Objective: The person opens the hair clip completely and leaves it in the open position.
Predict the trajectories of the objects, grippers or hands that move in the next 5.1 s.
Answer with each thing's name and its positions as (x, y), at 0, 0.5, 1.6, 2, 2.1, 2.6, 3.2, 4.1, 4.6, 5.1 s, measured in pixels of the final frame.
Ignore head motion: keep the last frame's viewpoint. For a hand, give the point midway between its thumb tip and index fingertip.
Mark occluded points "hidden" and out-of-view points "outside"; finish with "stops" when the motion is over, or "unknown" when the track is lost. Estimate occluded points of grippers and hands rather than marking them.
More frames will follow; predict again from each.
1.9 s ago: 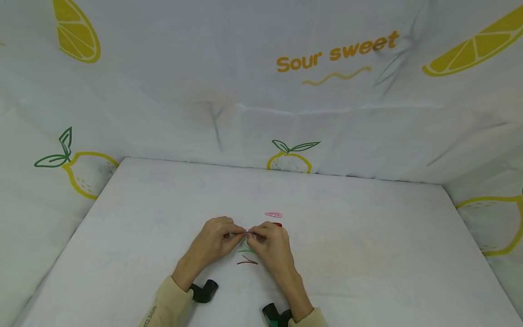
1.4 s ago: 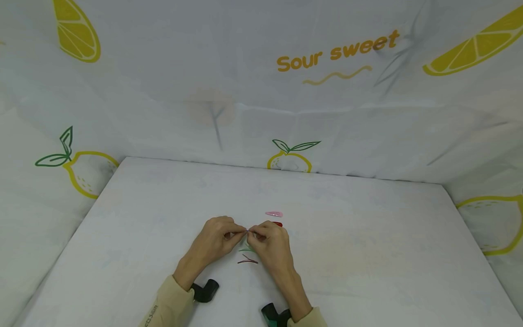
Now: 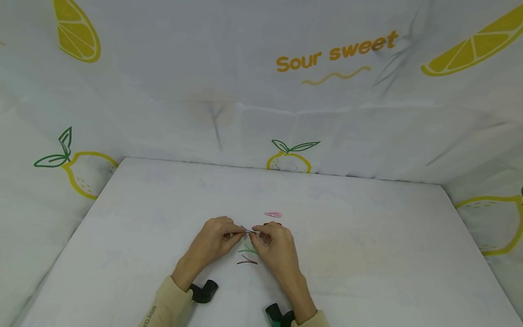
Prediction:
left hand: (250, 235) (250, 235) (247, 241) (247, 243) (248, 243) (248, 242) (255, 237) (272, 236) stops

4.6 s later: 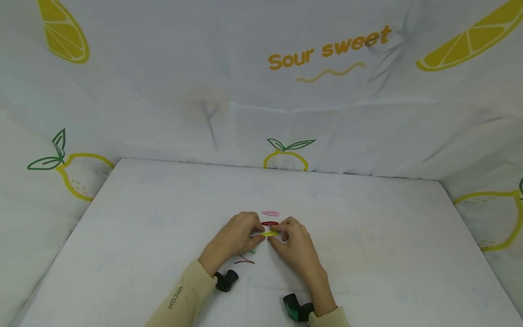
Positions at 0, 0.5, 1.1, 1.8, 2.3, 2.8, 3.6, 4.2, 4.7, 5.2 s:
yellow snap hair clip: (270, 233) (270, 234) (270, 231) (266, 230) (266, 230) (262, 229) (258, 226) (258, 224) (256, 223) (255, 221)
left hand: (269, 236) (270, 237) (270, 233) (267, 232) (266, 232) (264, 233) (263, 229) (261, 226) stops
right hand: (276, 236) (275, 237) (273, 235) (271, 234) (270, 234) (267, 233) (266, 230) (266, 227) (265, 226) unknown

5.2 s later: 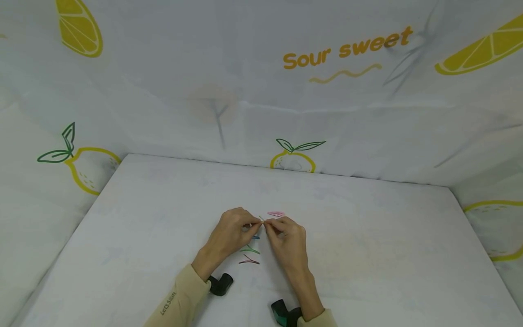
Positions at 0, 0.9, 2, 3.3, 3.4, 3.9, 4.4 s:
yellow snap hair clip: (262, 222) (258, 219) (251, 226) (253, 228) (255, 229) (255, 229) hidden

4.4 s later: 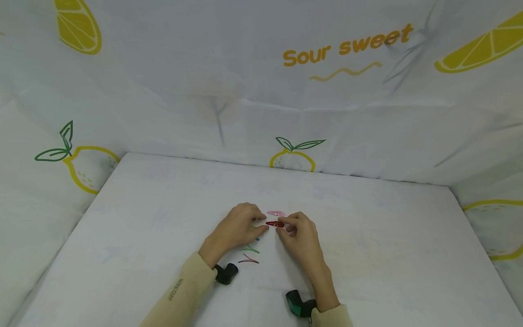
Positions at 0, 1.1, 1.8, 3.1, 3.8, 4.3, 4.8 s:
dark red snap hair clip: (275, 223) (275, 223) (275, 224) (268, 220) stops
right hand: (284, 226) (283, 226) (281, 227) (276, 224) stops

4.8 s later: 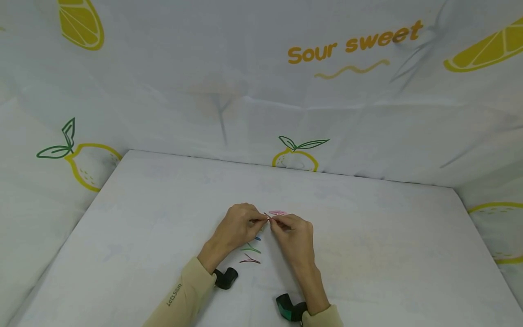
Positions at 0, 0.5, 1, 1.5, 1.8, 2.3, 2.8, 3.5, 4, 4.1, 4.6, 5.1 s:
dark red snap hair clip: (268, 217) (266, 216) (259, 215) (256, 214) (253, 217) (253, 217) (254, 218) hidden hidden hidden hidden hidden
left hand: (273, 221) (269, 219) (261, 217) (256, 216) (254, 217) (253, 220) (254, 217) (274, 211) (281, 213) stops
right hand: (278, 221) (277, 218) (271, 219) (268, 219) (265, 221) (265, 222) (275, 221) (286, 215) stops

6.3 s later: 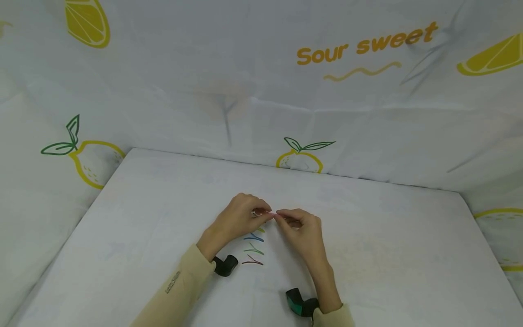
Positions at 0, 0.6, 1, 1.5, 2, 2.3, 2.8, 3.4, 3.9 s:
pink snap hair clip: (273, 214) (267, 221) (266, 222) (266, 223) (266, 220) (266, 220) (267, 222) (265, 227) (261, 230)
left hand: (278, 216) (270, 225) (267, 226) (267, 226) (269, 224) (269, 224) (270, 228) (267, 232) (262, 236)
right hand: (282, 216) (274, 225) (273, 226) (273, 226) (274, 224) (275, 223) (275, 225) (276, 231) (275, 236)

